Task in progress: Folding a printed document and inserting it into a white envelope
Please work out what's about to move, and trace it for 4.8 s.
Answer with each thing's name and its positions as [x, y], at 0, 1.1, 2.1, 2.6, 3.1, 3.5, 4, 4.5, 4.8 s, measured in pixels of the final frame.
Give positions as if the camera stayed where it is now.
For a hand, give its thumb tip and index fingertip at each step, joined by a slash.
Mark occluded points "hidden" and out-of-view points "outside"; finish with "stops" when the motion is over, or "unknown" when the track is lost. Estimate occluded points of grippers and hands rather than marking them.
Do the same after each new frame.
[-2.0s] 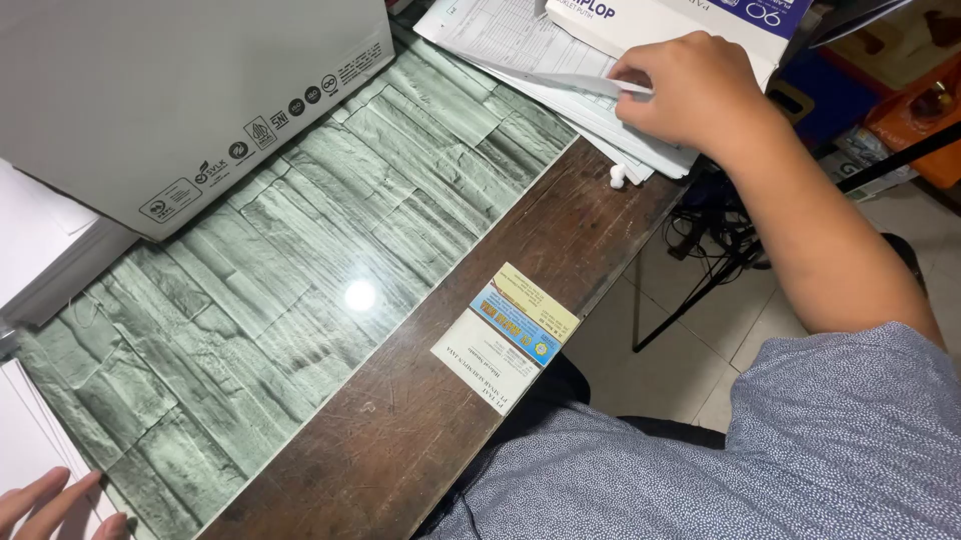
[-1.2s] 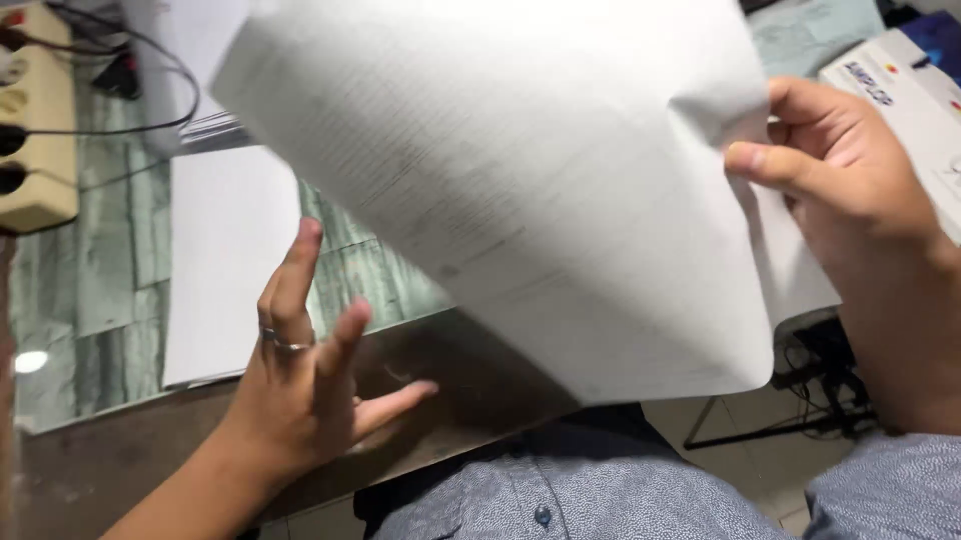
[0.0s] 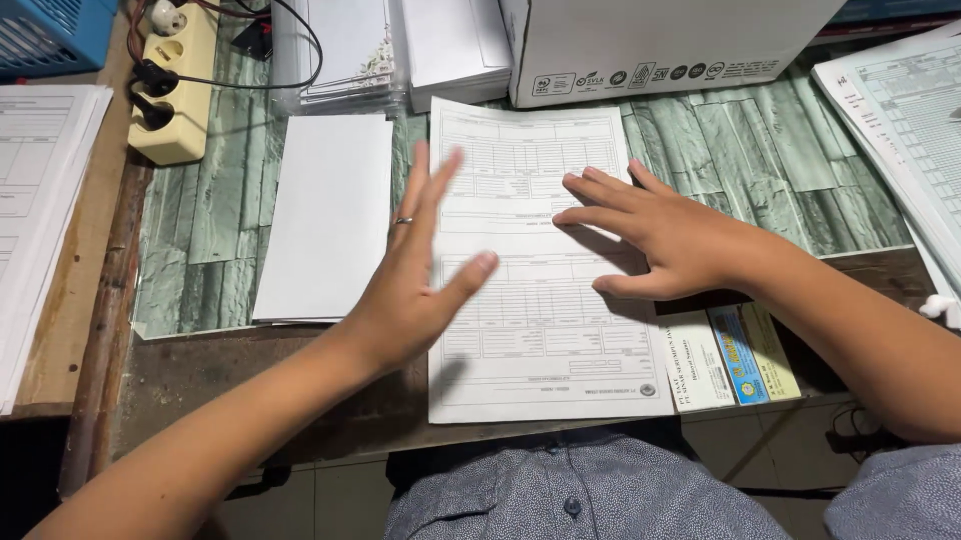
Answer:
white printed form sheet: [541, 262] [535, 299] [521, 208] [525, 216] [544, 261] [549, 263] [556, 274] [593, 212] [611, 145]
left hand: [483, 254]/[458, 170] [461, 394]/[465, 381] [555, 207]/[519, 132] [547, 215]/[525, 130] [552, 228]/[563, 181] [560, 176]/[561, 186] [558, 186]/[575, 190] [558, 166]/[552, 174] [527, 105]/[523, 91]
right hand: [596, 289]/[555, 219] [671, 369]/[649, 359] [606, 183]/[621, 196] [594, 188]/[628, 89] [600, 165]/[593, 166] [605, 149]/[601, 147] [602, 151]/[605, 147] [656, 106]/[665, 106] [717, 56]/[720, 65]

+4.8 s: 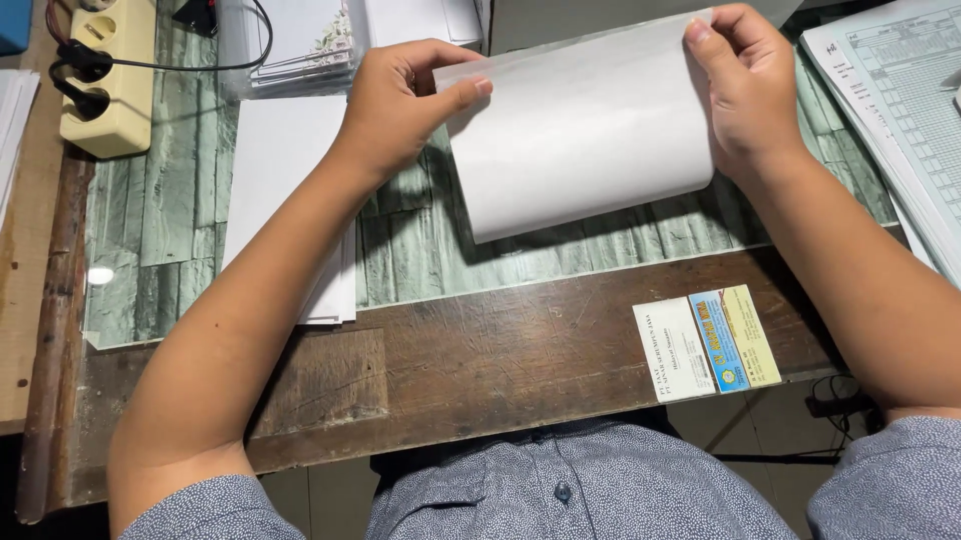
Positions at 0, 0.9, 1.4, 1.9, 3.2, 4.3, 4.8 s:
white printed form sheet: [581, 127] [592, 118] [583, 117] [579, 115] [581, 109] [583, 184] [582, 186]
left hand: [488, 87]/[484, 71] [475, 75]/[468, 71] [465, 67]/[453, 73] [460, 62]/[449, 71] [454, 50]/[451, 51] [458, 149]/[454, 143] [499, 172]/[475, 159]
right hand: [692, 27]/[696, 36] [705, 17]/[706, 23] [699, 21]/[697, 28] [699, 23]/[694, 26] [707, 20]/[710, 25] [633, 116]/[650, 120] [630, 121]/[640, 121]

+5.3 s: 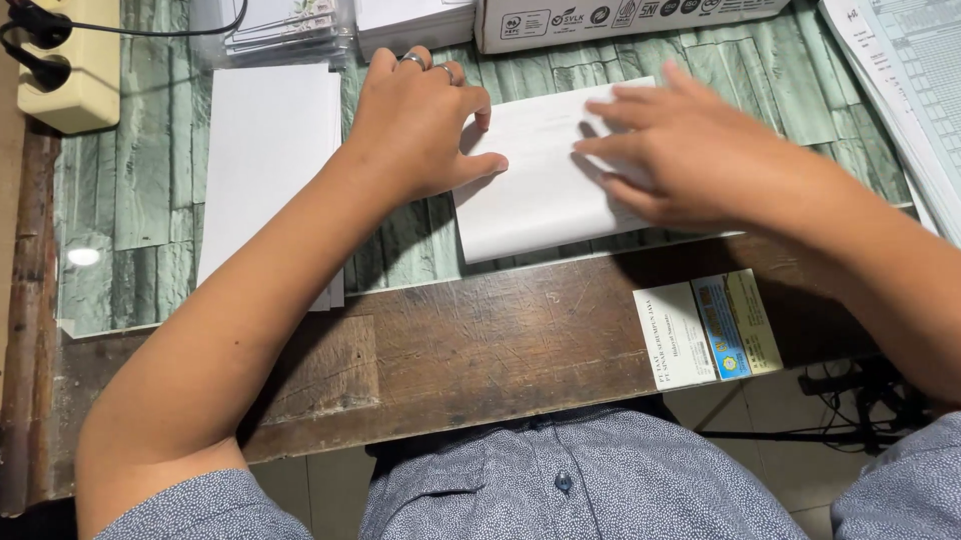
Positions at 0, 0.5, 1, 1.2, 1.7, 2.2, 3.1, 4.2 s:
white printed form sheet: [563, 170] [572, 173] [567, 172] [561, 173] [565, 175] [560, 172] [564, 177] [563, 196]
left hand: [502, 167]/[470, 139] [501, 167]/[466, 144] [534, 369]/[540, 260] [524, 380]/[530, 266] [520, 381]/[528, 267] [557, 358]/[526, 260] [484, 375]/[487, 264] [511, 169]/[491, 116]
right hand: [596, 191]/[573, 159] [591, 320]/[567, 230] [592, 321]/[569, 230] [619, 320]/[596, 224] [583, 358]/[561, 251] [697, 317]/[675, 231] [717, 303]/[682, 236] [620, 121]/[612, 90]

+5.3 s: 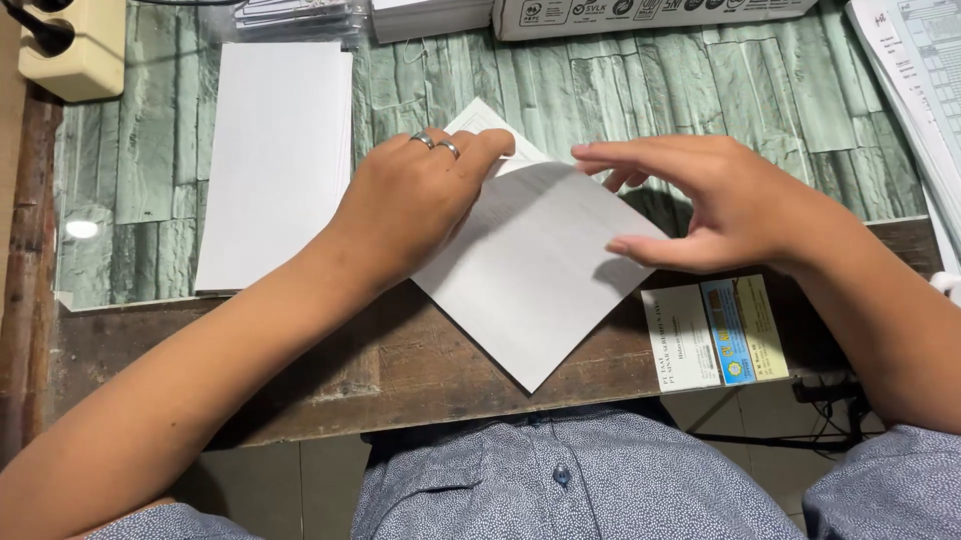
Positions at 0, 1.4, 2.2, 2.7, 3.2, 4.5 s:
white printed form sheet: [522, 252] [529, 183] [525, 179] [523, 180] [528, 176] [534, 171]
left hand: [466, 161]/[488, 155] [514, 272]/[515, 216] [507, 263]/[508, 221] [501, 253]/[498, 264] [489, 254]/[493, 270] [520, 278]/[512, 256]
right hand: [621, 252]/[578, 158] [576, 268]/[538, 245] [586, 268]/[545, 261] [587, 268]/[544, 262] [709, 249]/[650, 244] [693, 246]/[659, 233]

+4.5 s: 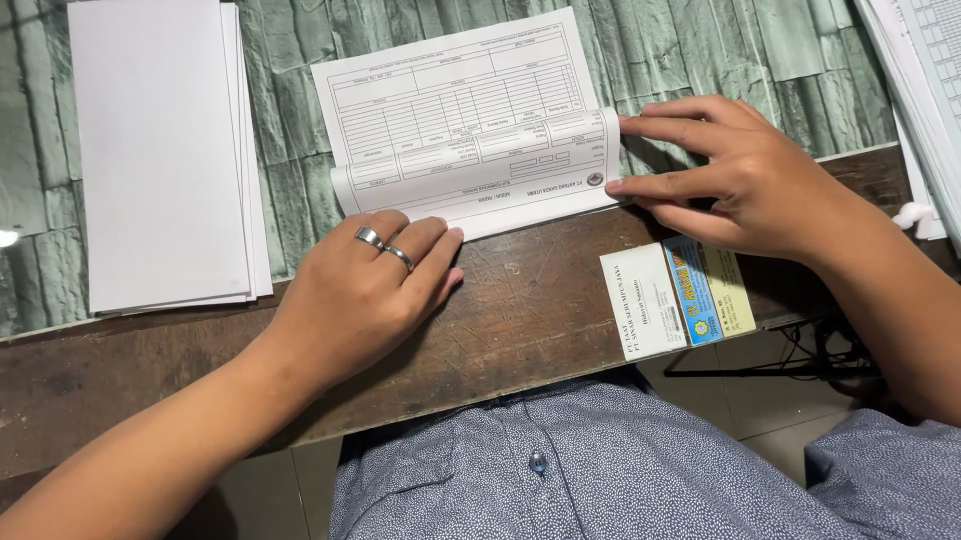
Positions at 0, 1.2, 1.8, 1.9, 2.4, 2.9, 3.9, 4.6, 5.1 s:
left hand: [460, 260]/[448, 236] [427, 241]/[451, 236] [533, 371]/[447, 245] [535, 370]/[447, 247] [536, 361]/[444, 242] [536, 361]/[443, 241] [523, 358]/[441, 242] [506, 354]/[444, 246] [570, 259]/[516, 116]
right hand: [652, 200]/[614, 191] [653, 201]/[617, 190] [650, 202]/[617, 189] [656, 199]/[619, 189] [656, 195]/[622, 186] [652, 198]/[620, 187] [639, 233]/[601, 174] [514, 240]/[509, 123] [512, 238]/[509, 118]

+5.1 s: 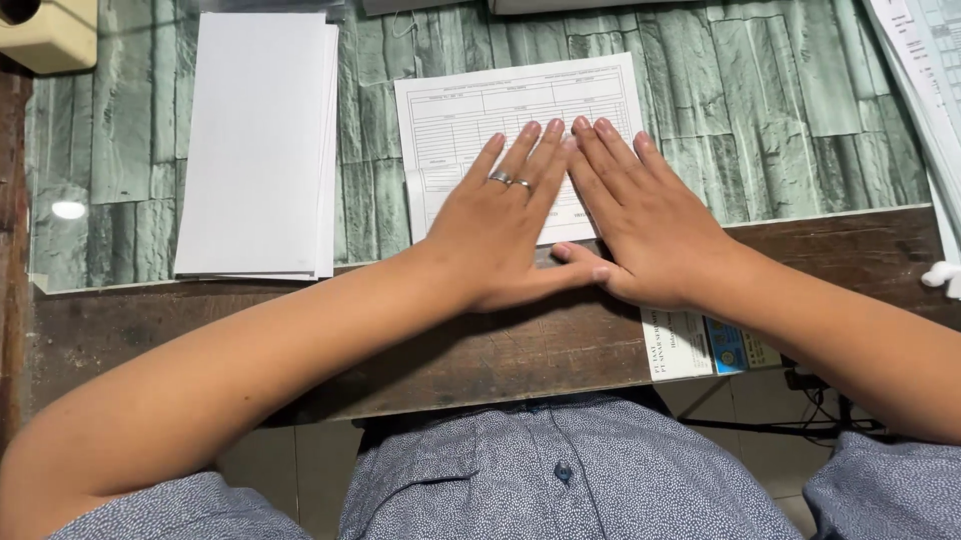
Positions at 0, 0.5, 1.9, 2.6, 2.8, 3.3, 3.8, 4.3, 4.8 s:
white printed form sheet: [521, 153] [522, 157] [557, 213] [529, 144] [539, 134] [523, 130] [574, 144] [582, 218] [580, 212]
left hand: [610, 273]/[572, 142] [486, 231]/[463, 138] [564, 324]/[569, 186] [572, 155]/[554, 124] [565, 142]/[557, 109] [550, 118]/[552, 96] [566, 127]/[553, 112] [617, 165]/[639, 166] [597, 167]/[633, 148]
right hand: [556, 250]/[565, 143] [568, 249]/[591, 135] [630, 131]/[633, 149] [632, 151]/[610, 136] [635, 144]/[613, 128] [653, 100]/[643, 104] [698, 63]/[684, 75] [670, 83]/[647, 79] [664, 80]/[651, 76]

